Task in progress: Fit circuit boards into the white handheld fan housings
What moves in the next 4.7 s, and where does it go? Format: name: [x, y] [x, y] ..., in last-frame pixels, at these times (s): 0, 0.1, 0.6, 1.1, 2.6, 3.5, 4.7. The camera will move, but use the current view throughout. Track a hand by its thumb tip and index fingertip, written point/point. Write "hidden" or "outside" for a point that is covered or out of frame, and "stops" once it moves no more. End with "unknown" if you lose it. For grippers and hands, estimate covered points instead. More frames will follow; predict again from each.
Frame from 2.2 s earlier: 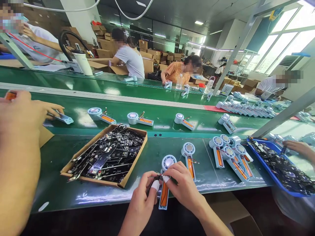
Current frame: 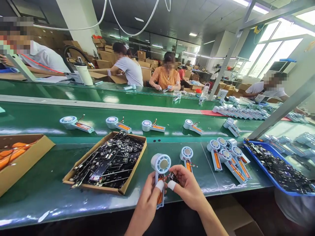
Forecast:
white handheld fan housing: [160, 177] [159, 176] [161, 174] [159, 181] [160, 174] [158, 161] [158, 161]
white handheld fan housing: [187, 160] [187, 160] [187, 160] [187, 160] [187, 160] [187, 160] [180, 176]
black circuit board: [174, 179] [173, 178] [166, 186] [169, 191] [164, 186] [153, 166] [153, 166]
left hand: [160, 179]/[161, 171] [157, 177]/[159, 171] [159, 178]/[161, 172] [155, 182]/[160, 173] [159, 174]/[165, 172] [120, 141]/[124, 141] [171, 188]/[166, 200]
right hand: [167, 184]/[168, 172] [168, 181]/[169, 169] [177, 192]/[176, 196] [165, 181]/[171, 203] [160, 206]/[163, 170] [182, 183]/[176, 178] [185, 180]/[179, 178]

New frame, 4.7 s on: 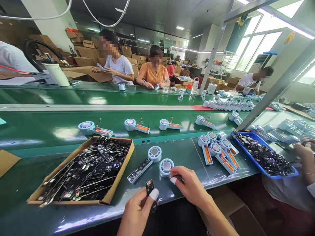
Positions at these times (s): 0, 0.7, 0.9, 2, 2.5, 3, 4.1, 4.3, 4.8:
white handheld fan housing: [168, 176] [167, 186] [162, 188] stops
black circuit board: [152, 195] [151, 187] [151, 188] [154, 191] [154, 189] [146, 190] [150, 192] stops
left hand: [160, 189]/[156, 202] [162, 184]/[161, 191] [160, 185]/[159, 196] [153, 198]/[157, 189] [153, 193]/[160, 186] [145, 192]/[150, 182] [148, 191]/[153, 195] [153, 190]/[155, 199] [150, 191]/[154, 198]
right hand: [175, 179]/[169, 177] [170, 188]/[156, 178] [167, 186]/[157, 188] [162, 185]/[158, 193] [163, 183]/[156, 185] [171, 179]/[167, 174] [160, 186]/[152, 191] [160, 189]/[151, 192] [161, 189]/[151, 193]

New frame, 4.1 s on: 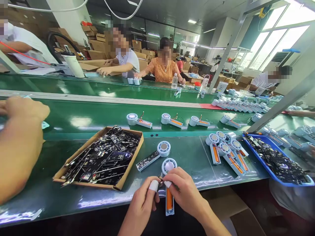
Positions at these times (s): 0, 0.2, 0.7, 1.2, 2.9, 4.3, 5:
black circuit board: [159, 184] [159, 182] [160, 182] [160, 184] [156, 186] [157, 184] [168, 198]
left hand: [157, 182]/[161, 187] [162, 182]/[163, 191] [159, 183]/[162, 190] [159, 184]/[161, 178] [150, 194]/[165, 184] [155, 188]/[163, 182] [155, 189]/[165, 182]
right hand: [169, 180]/[161, 183] [168, 182]/[160, 184] [169, 182]/[160, 185] [172, 180]/[164, 182] [166, 177]/[163, 176] [166, 180]/[159, 182] [166, 181]/[163, 183]

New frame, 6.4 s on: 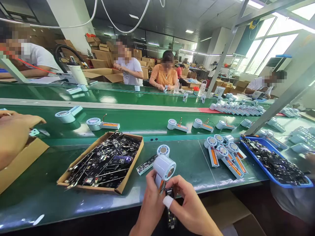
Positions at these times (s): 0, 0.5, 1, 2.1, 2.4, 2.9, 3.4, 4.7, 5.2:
white handheld fan housing: [155, 159] [155, 159] [155, 159] [155, 159] [155, 159] [155, 159] [155, 159] [186, 155] [184, 154]
white handheld fan housing: [162, 180] [157, 173] [161, 181] [162, 180] [163, 179] [166, 175] [163, 174] [163, 161] [173, 158]
black circuit board: [147, 165] [147, 165] [147, 165] [147, 165] [147, 165] [147, 165] [147, 165] [187, 161] [181, 159]
black circuit board: [170, 208] [182, 181] [168, 195] [175, 188] [175, 184] [175, 180] [167, 187] [162, 168] [171, 164]
left hand: [166, 184]/[158, 171] [160, 177]/[155, 170] [150, 176]/[159, 172] [162, 175]/[163, 168] [165, 172]/[165, 166] [161, 174]/[163, 167] [162, 174]/[160, 168] [158, 166]/[161, 162] [167, 160]/[173, 156]
right hand: [165, 202]/[165, 193] [178, 182]/[176, 174] [158, 198]/[169, 214] [180, 194]/[173, 182] [182, 191]/[176, 178] [181, 188]/[176, 173] [171, 201]/[163, 172] [189, 166]/[183, 156] [175, 168]/[177, 157]

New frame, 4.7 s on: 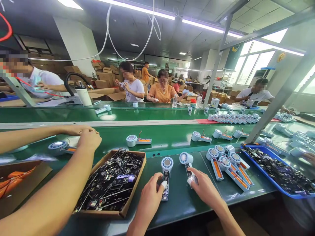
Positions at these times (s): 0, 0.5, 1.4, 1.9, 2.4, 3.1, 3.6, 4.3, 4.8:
white handheld fan housing: [188, 168] [185, 166] [180, 132] [191, 132] stops
white handheld fan housing: [166, 176] [173, 170] [176, 133] [201, 130] stops
black circuit board: [190, 175] [184, 173] hidden hidden hidden hidden hidden hidden hidden
black circuit board: [165, 184] [174, 179] hidden hidden hidden hidden hidden hidden hidden
white handheld fan housing: [200, 137] [200, 137] [200, 137] [197, 127] [154, 134] [181, 171] stops
white handheld fan housing: [138, 140] [138, 140] [138, 140] [138, 140] [146, 139] [170, 176] [170, 177] [171, 176] [173, 180]
black circuit board: hidden hidden hidden hidden hidden hidden hidden [141, 187] [159, 183]
left hand: [161, 183]/[164, 178] [170, 175]/[176, 170] [165, 200]/[172, 194] [167, 198]/[173, 197] [165, 195]/[171, 196] [126, 173]/[135, 169] [131, 165]/[132, 167] [139, 177]/[139, 175] [168, 178]/[166, 179]
right hand: [193, 180]/[186, 169] [179, 184]/[180, 171] [180, 134]/[183, 131] [196, 132]/[198, 129] [154, 141]/[155, 138] [181, 184]/[182, 168] [197, 202]/[192, 197] [170, 176]/[164, 178] [175, 177]/[169, 173]

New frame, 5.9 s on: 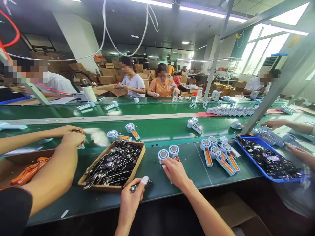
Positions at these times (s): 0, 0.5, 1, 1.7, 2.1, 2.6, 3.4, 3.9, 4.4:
white handheld fan housing: [165, 163] [161, 167] [161, 165] [159, 169] stops
black circuit board: [141, 185] [147, 176] [153, 169] [155, 171] [154, 172] [154, 172] [147, 173] [148, 170] [149, 171]
right hand: [165, 166]/[160, 166] [160, 173]/[162, 173] [165, 169]/[161, 169] [162, 171]/[158, 174] [161, 173]/[158, 176] [160, 170]/[155, 171] [154, 171]/[149, 172] [155, 170]/[150, 172] [156, 165]/[155, 169]

